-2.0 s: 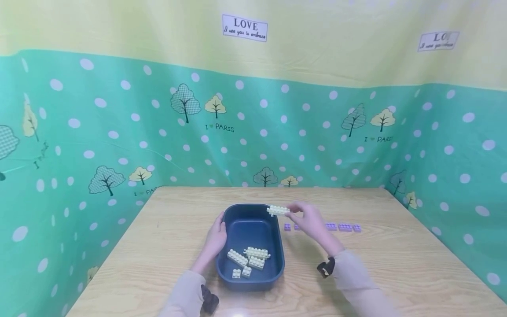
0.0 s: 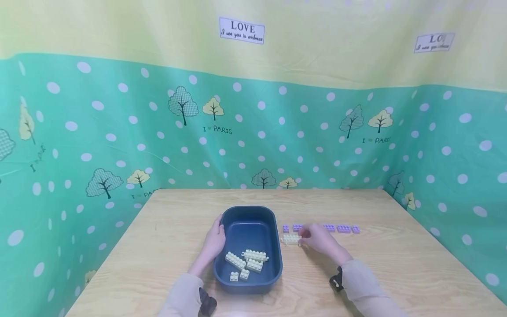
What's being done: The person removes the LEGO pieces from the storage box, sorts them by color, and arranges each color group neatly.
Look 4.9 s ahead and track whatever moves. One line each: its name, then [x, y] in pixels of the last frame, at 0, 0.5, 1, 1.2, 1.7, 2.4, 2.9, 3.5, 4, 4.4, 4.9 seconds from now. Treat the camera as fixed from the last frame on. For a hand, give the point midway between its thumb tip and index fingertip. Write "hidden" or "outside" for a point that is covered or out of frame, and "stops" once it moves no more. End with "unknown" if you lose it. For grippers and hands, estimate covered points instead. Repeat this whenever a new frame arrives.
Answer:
right hand: [296, 242] [295, 242] [297, 229] [300, 225] [283, 220] [251, 233] [244, 245] [243, 256] [236, 255] [235, 249] [245, 250]

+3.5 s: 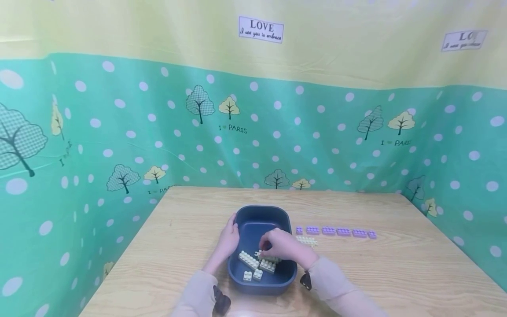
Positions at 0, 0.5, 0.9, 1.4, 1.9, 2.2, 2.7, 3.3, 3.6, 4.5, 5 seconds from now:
long cream LEGO brick with couplers: [266, 256] [259, 253] [259, 253] [259, 252] [260, 251] [259, 251] [256, 245] [263, 234] [274, 227] [305, 222] [325, 226]
right hand: [257, 256] [250, 255] [248, 249] [258, 250] [261, 254] [260, 254] [257, 245] [266, 235] [277, 228] [309, 224] [328, 227]

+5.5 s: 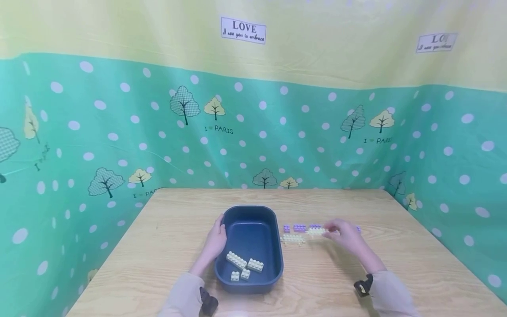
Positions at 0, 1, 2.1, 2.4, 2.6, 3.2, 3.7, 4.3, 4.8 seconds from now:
right hand: [323, 232] [324, 240] [320, 228] [306, 220] [296, 219] [265, 228] [245, 242] [234, 256] [233, 261]

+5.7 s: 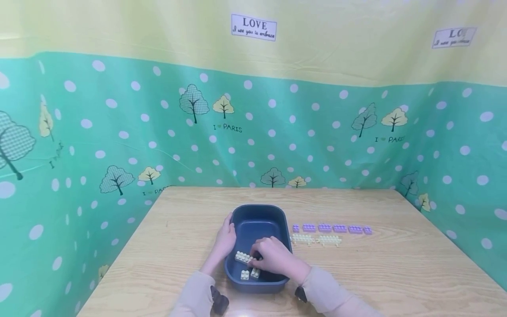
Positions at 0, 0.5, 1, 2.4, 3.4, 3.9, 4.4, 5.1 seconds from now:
long plain cream LEGO brick: [245, 258] [246, 259] [245, 258] [258, 241] [283, 231] [301, 226] [321, 223] [345, 223]
right hand: [246, 263] [247, 265] [247, 260] [261, 243] [287, 233] [305, 228] [326, 224] [352, 224]

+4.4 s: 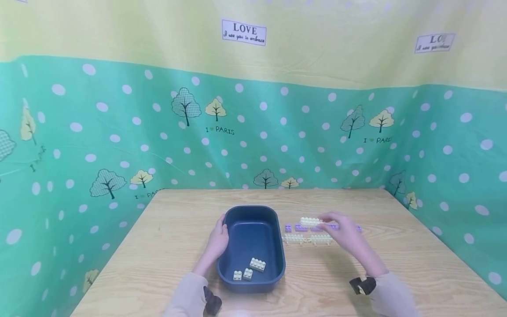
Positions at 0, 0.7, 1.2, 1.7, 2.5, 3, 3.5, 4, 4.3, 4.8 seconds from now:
long plain cream LEGO brick: [311, 222] [335, 221] [343, 227] [346, 233] [346, 238] stops
right hand: [317, 223] [341, 222] [350, 228] [353, 235] [352, 241] [350, 243] [349, 241] [348, 228] [333, 223] [306, 224]

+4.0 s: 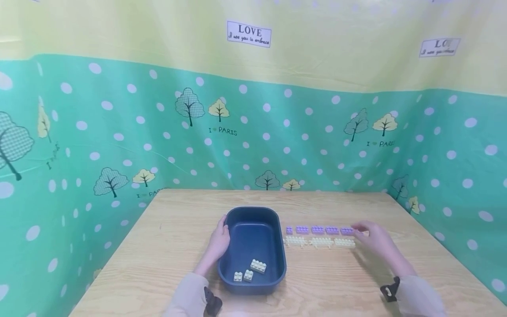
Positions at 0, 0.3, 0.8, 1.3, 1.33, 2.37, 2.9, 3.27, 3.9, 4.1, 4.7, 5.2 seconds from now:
medium cream LEGO brick: [258, 266] [258, 266] [258, 266] [258, 266] [258, 266] [258, 266] [258, 266] [257, 265] [255, 264] [255, 264] [253, 261] [250, 253]
right hand: [350, 231] [335, 226] [308, 227] [285, 231] [283, 232] [253, 257] [251, 264] [253, 268] [251, 267] [254, 268] [252, 263] [248, 257]

